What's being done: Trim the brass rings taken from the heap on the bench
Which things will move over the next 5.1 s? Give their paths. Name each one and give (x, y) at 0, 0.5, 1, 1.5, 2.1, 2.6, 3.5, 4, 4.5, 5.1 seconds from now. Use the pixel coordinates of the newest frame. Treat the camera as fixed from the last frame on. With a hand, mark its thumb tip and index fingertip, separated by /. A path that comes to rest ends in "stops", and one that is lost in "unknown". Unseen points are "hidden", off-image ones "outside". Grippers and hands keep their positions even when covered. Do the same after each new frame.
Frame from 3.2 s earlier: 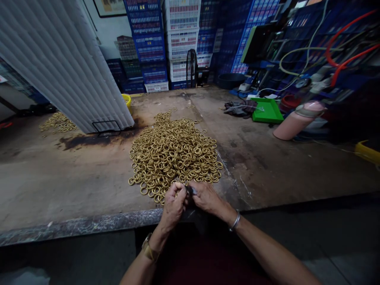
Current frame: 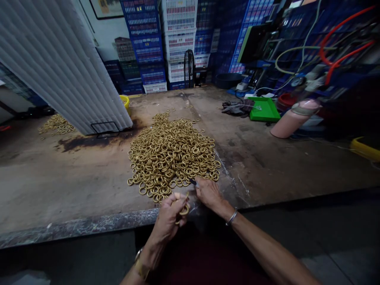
small grey trimming knife with dark blade: (194, 183) (179, 182) (188, 183) (193, 184) (195, 184) (198, 182) (184, 176) (191, 174) (195, 177) (194, 182)
handful of brass rings: hidden hidden hidden (185, 191) (186, 192) (186, 196) (179, 201) (173, 203) (182, 189) (183, 193)
left hand: (185, 198)/(185, 201) (184, 224)/(185, 229) unknown
right hand: (199, 188)/(195, 186) (181, 186)/(181, 182) (186, 183)/(186, 183) (185, 191)/(188, 192) (186, 186)/(190, 191) (189, 185)/(189, 190) (187, 179)/(186, 176) (186, 175)/(185, 177) (185, 180)/(188, 187) (186, 182)/(187, 188)

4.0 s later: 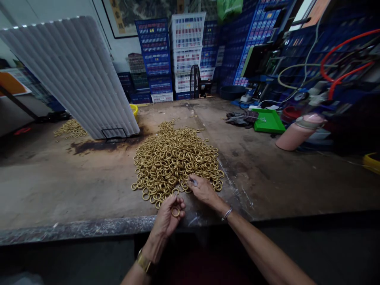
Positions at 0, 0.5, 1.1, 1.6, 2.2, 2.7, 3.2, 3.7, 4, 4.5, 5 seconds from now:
small grey trimming knife with dark blade: (194, 182) (197, 186) (196, 190) (190, 200) (187, 176) (193, 187) (194, 191) (192, 198) (190, 196) (185, 184) (191, 185)
handful of brass rings: (176, 211) (184, 197) (185, 201) (185, 203) (177, 215) (176, 207) (184, 203) (185, 201) (184, 201) (172, 213) (178, 206)
left hand: (177, 194)/(178, 200) (184, 194)/(186, 197) (184, 196)/(185, 203) (184, 198)/(184, 206) (179, 199)/(180, 200) (178, 190)/(179, 192) (184, 195)/(185, 204) (185, 195)/(185, 201) (184, 196)/(184, 204) (174, 200)/(175, 201) (181, 193)/(181, 194)
right hand: (189, 183)/(188, 185) (188, 188)/(190, 195) (189, 190)/(190, 196) (192, 203)/(187, 203) (190, 179)/(190, 177) (189, 188)/(186, 186) (186, 191)/(188, 196) (192, 199)/(189, 202) (195, 198)/(192, 197) (188, 187)/(188, 185) (190, 187)/(189, 185)

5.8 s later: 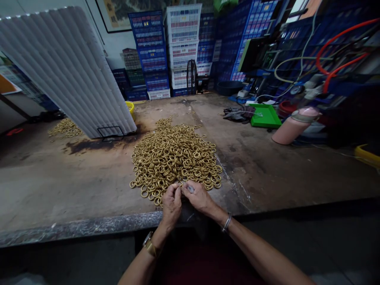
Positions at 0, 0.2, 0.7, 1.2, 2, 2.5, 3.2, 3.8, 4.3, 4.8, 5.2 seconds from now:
small grey trimming knife with dark blade: (189, 188) (195, 184) (193, 182) (193, 179) (192, 183) (193, 183) (196, 182) (184, 194) (188, 185) (185, 189) (186, 190)
handful of brass rings: (180, 190) (180, 190) (180, 192) (181, 191) (181, 194) (182, 195) (182, 195) (180, 197) (170, 209) (170, 209) (174, 204)
left hand: (180, 188)/(183, 188) (179, 188)/(183, 188) (180, 186)/(180, 191) (181, 190)/(181, 184) (182, 189)/(182, 191) (183, 189)/(185, 194) (183, 189)/(183, 195) (179, 189)/(179, 196) (172, 196)/(172, 200) (171, 194)/(171, 200) (175, 195)/(176, 200)
right hand: (184, 187)/(185, 192) (186, 183)/(186, 185) (184, 184)/(186, 190) (185, 185)/(188, 190) (187, 184)/(187, 188) (184, 184)/(186, 190) (188, 183)/(187, 190) (189, 196)/(185, 195) (183, 185)/(182, 189) (177, 192)/(177, 196) (179, 191)/(177, 192)

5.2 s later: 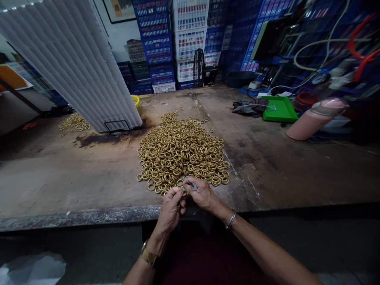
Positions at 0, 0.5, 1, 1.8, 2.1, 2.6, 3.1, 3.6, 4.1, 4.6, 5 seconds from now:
small grey trimming knife with dark blade: (193, 185) (195, 180) (194, 182) (191, 194) (191, 188) (185, 177) (193, 179) (195, 181) (199, 180) (190, 189) (185, 183)
handful of brass rings: (181, 198) (184, 194) (182, 196) (184, 199) (185, 197) (176, 203) (178, 199) (183, 189) (185, 193) (184, 194) (173, 205)
right hand: (185, 186)/(184, 187) (186, 183)/(189, 187) (185, 185)/(189, 189) (193, 195)/(188, 195) (194, 193)/(188, 189) (189, 180)/(188, 176) (191, 181)/(189, 180) (187, 182)/(188, 187) (191, 182)/(191, 187) (196, 190)/(191, 189) (185, 186)/(185, 183)

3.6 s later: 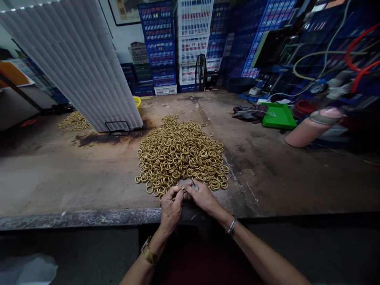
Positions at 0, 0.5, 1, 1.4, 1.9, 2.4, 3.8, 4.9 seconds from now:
small grey trimming knife with dark blade: (195, 184) (198, 184) (189, 193) (184, 187) (185, 185) (192, 190) (189, 196) (185, 172)
handful of brass rings: (182, 192) (184, 196) (183, 198) (172, 209) (171, 207) (177, 202) (181, 200) (169, 205)
left hand: (183, 190)/(185, 192) (185, 191)/(185, 197) (184, 192)/(183, 199) (174, 194)/(175, 197) (173, 191)/(174, 196) (178, 191)/(178, 193) (181, 193)/(181, 199) (169, 190)/(172, 195)
right hand: (187, 186)/(187, 191) (190, 186)/(190, 190) (194, 194)/(190, 193) (184, 190)/(184, 187) (185, 188)/(182, 186) (187, 191)/(185, 191) (188, 199)/(186, 202) (183, 173)/(182, 174)

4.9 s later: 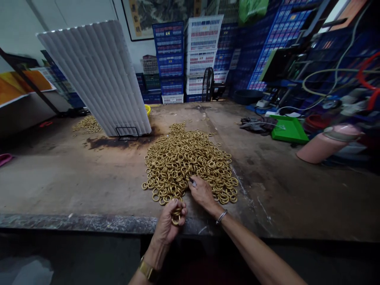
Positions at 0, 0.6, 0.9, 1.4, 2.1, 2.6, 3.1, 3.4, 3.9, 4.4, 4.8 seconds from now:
small grey trimming knife with dark blade: (192, 181) (208, 188) (209, 191) (207, 192) (207, 198) (198, 203) (201, 199) (196, 187) (196, 186) (203, 197) (204, 195)
handful of brass rings: (176, 215) (192, 202) (194, 206) (192, 212) (192, 210) (191, 210) (187, 225) (181, 220) (182, 218) (190, 207) (191, 209)
left hand: (178, 200)/(179, 205) (192, 202)/(193, 194) (196, 202)/(197, 201) (195, 200)/(197, 205) (192, 200)/(192, 206) (193, 199)/(191, 207) (190, 206)/(189, 213) (184, 202)/(183, 206) (186, 201)/(185, 206) (192, 199)/(192, 202) (192, 199)/(193, 203)
right hand: (191, 182)/(189, 183) (200, 196)/(198, 192) (199, 198)/(199, 198) (197, 194)/(198, 200) (198, 197)/(198, 203) (198, 205)/(196, 208) (202, 201)/(198, 203) (199, 192)/(198, 185) (200, 190)/(198, 187) (196, 196)/(196, 198) (195, 197)/(197, 200)

